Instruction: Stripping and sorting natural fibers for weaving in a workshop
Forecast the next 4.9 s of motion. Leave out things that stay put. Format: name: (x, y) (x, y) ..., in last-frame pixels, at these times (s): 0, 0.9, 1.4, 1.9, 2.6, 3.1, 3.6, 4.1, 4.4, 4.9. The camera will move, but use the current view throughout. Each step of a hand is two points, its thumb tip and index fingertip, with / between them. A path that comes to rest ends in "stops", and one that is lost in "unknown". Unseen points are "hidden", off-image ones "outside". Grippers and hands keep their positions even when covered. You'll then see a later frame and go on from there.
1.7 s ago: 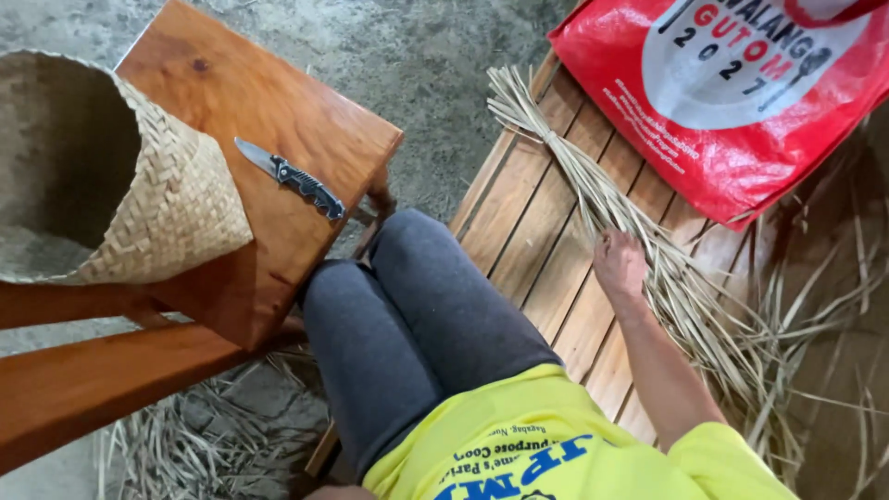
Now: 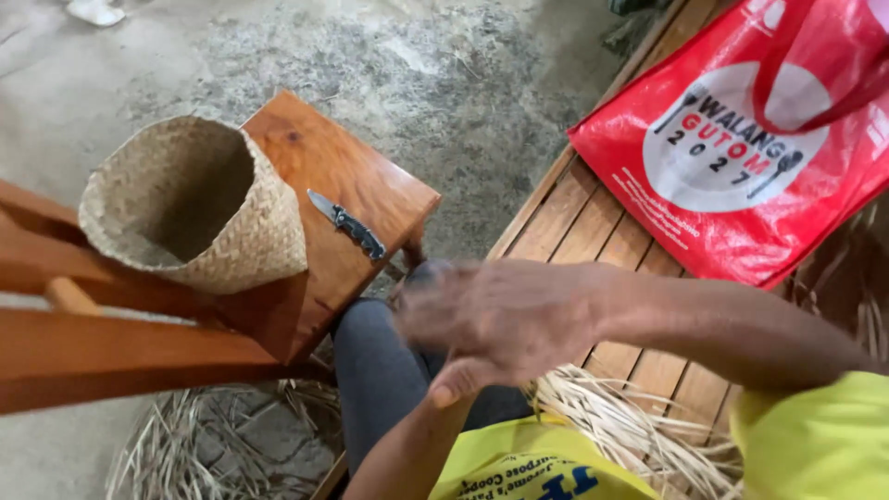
tied bundle of dried fiber strips: (590, 410) (599, 214) (613, 234) (693, 314) (696, 340) (639, 335) (647, 337) (657, 332) (649, 338) (648, 331)
folding knife with dark handle: (347, 225) (347, 225) (347, 225) (347, 225) (347, 225) (347, 225) (370, 232) (500, 347) (486, 351) (487, 352)
left hand: (468, 294)/(459, 305) (646, 256)/(644, 256) (557, 296)/(556, 295) (486, 349)/(477, 344) (479, 366)/(472, 376) (495, 368)/(489, 367) (490, 361)/(484, 366) (478, 359)/(473, 364) (464, 362)/(453, 366) (447, 367)/(440, 379)

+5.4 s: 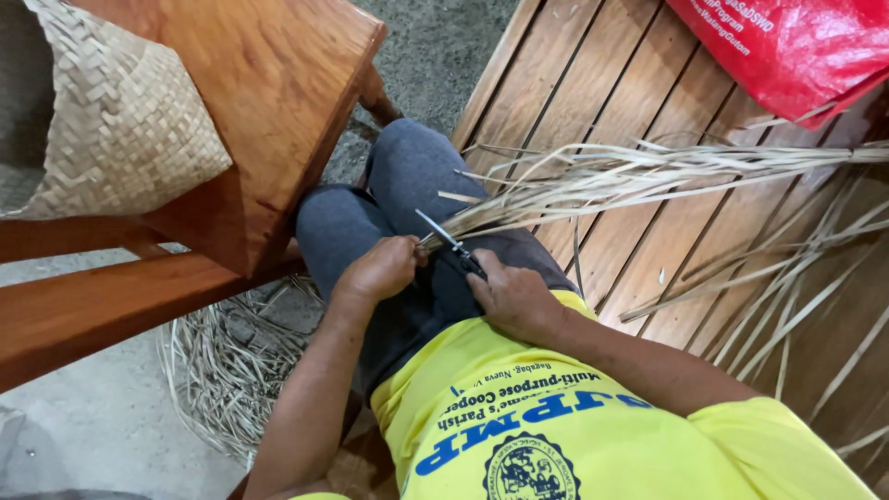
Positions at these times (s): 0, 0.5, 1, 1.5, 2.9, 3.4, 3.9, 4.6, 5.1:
tied bundle of dried fiber strips: (646, 175) (642, 179) (648, 173) (659, 175) (640, 186) (640, 186) (640, 186) (685, 187) (822, 171)
folding knife with dark handle: (457, 247) (441, 254) (436, 257) (433, 243) (427, 254) (634, 286) (629, 309) stops
left hand: (415, 254)/(420, 263) (405, 257)/(408, 264) (409, 253)/(409, 264) (413, 252)/(415, 255) outside (76, 133)/(89, 123) (170, 164)/(172, 151) (439, 234)/(440, 221) (516, 206)/(521, 194)
right hand: (468, 278)/(475, 260) (454, 282)/(464, 270) (445, 280)/(458, 272) (437, 267)/(449, 262) (438, 274)/(441, 275) (636, 305)/(636, 298) (638, 314)/(639, 318) (806, 165)/(808, 162) outside

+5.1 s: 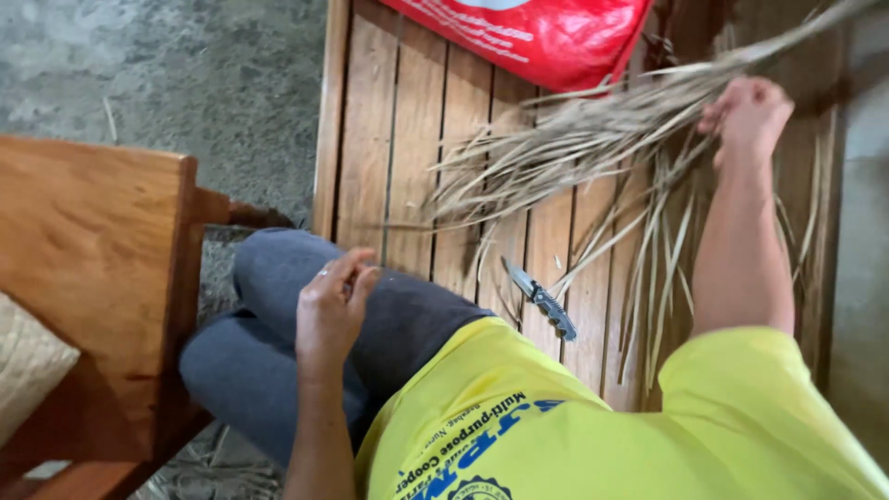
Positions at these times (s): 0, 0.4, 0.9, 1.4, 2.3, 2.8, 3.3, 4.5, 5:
tied bundle of dried fiber strips: (625, 122) (474, 143) stops
single dried fiber strip: hidden hidden hidden hidden (387, 271) (405, 271) (409, 240) (294, 204) (363, 257)
left hand: (371, 270)/(372, 256) (279, 319)/(278, 307) (300, 311)/(301, 304) (307, 309)/(310, 300) (391, 282)/(385, 281) (393, 300)/(392, 303) (297, 320)/(303, 312) (327, 297)/(331, 296) (338, 294)/(337, 294)
right hand: (744, 97)/(732, 91) (541, 196)/(537, 192) (466, 196)/(466, 188) (436, 215)/(441, 210) (395, 283)/(380, 277) (414, 250)/(408, 252) (486, 193)/(480, 190) (421, 208)/(424, 221) (362, 243)/(372, 237)

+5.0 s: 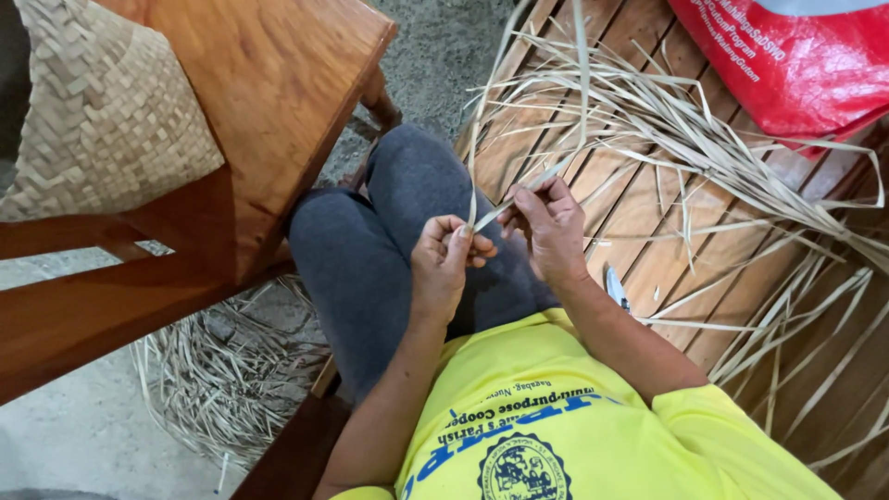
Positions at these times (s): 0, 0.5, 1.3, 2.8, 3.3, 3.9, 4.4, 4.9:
folding knife with dark handle: (617, 293) (617, 293) (617, 293) (620, 320) (525, 279) (513, 272) (563, 248) (629, 241)
single dried fiber strip: (507, 206) (479, 214) (521, 164) (471, 122) (557, 170) (524, 199) (527, 209) (526, 190)
left hand: (466, 228)/(464, 227) (432, 235)/(424, 228) (194, 206)/(169, 180) (445, 224)/(446, 216) (480, 242)/(483, 243) (480, 243)/(484, 250) (429, 225)/(430, 226) (378, 214)/(380, 216)
right hand: (516, 193)/(526, 191) (557, 167)/(555, 175) (592, 216)/(586, 206) (613, 304)/(623, 296) (498, 250)/(501, 248) (500, 235)/(508, 242) (563, 197)/(563, 204) (653, 166)/(648, 172)

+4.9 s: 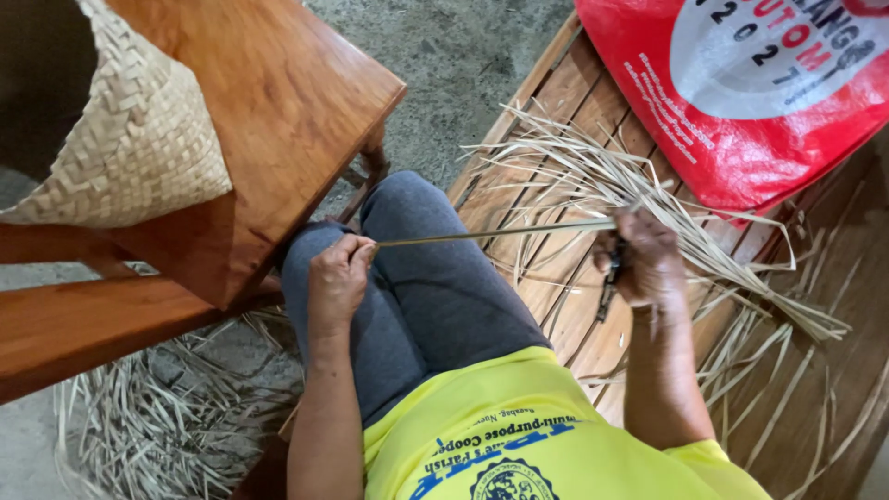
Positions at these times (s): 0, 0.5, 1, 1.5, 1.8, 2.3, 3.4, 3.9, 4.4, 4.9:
folding knife with dark handle: (614, 267) (501, 292) (465, 283) (476, 281) (515, 269) (653, 279) (809, 169) hidden hidden hidden
red printed tote bag: (743, 72) (743, 72) (743, 72) (743, 72) (743, 72) (743, 72) (722, 70) outside outside hidden
single dried fiber strip: (514, 231) (468, 199) (485, 213) (479, 225) (507, 238) (583, 233) (449, 182) (447, 192) (438, 191) (496, 186)
left hand: (372, 245)/(374, 248) (391, 229)/(385, 229) (439, 254)/(437, 253) (451, 255)/(451, 255) (439, 258)/(436, 257) (369, 240)/(364, 243) (320, 240)/(314, 244) (312, 243)/(308, 245) (313, 246)/(312, 248) (367, 224)/(371, 231)
right hand: (622, 216)/(617, 221) (501, 226)/(471, 250) (442, 248)/(448, 258) (452, 250)/(458, 257) (492, 231)/(501, 240) (650, 236)/(649, 246) (791, 151)/(799, 142) outside outside (619, 287)/(619, 282)

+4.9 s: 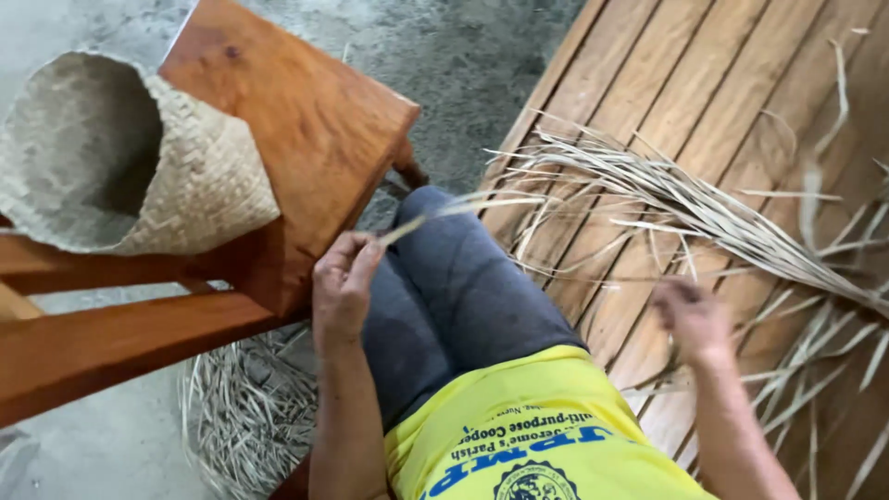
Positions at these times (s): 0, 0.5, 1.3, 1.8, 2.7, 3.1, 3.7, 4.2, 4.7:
folding knife with dark handle: hidden (563, 287) (605, 274) (564, 231) (584, 282) (589, 297) (738, 270) (665, 319) (530, 292)
single dried fiber strip: (465, 206) (221, 6) (260, 119) (277, 146) stops
single dried fiber strip: hidden hidden hidden hidden (523, 266) (533, 280) (568, 246) (466, 144) (470, 134)
left hand: (376, 246)/(381, 252) (232, 73)/(229, 68) (312, 221)/(338, 239) (413, 250)/(413, 244) (485, 245)/(489, 233) (517, 281)/(520, 268) (374, 245)/(389, 256) (439, 239)/(431, 231) (474, 266)/(477, 263)
right hand: (659, 288)/(661, 282) (535, 283)/(531, 277) (580, 267)/(591, 272) (545, 228)/(549, 212) (550, 275)/(557, 264) (546, 291)/(545, 274) (718, 261)/(729, 260) (653, 265)/(639, 267) (501, 291)/(488, 268)

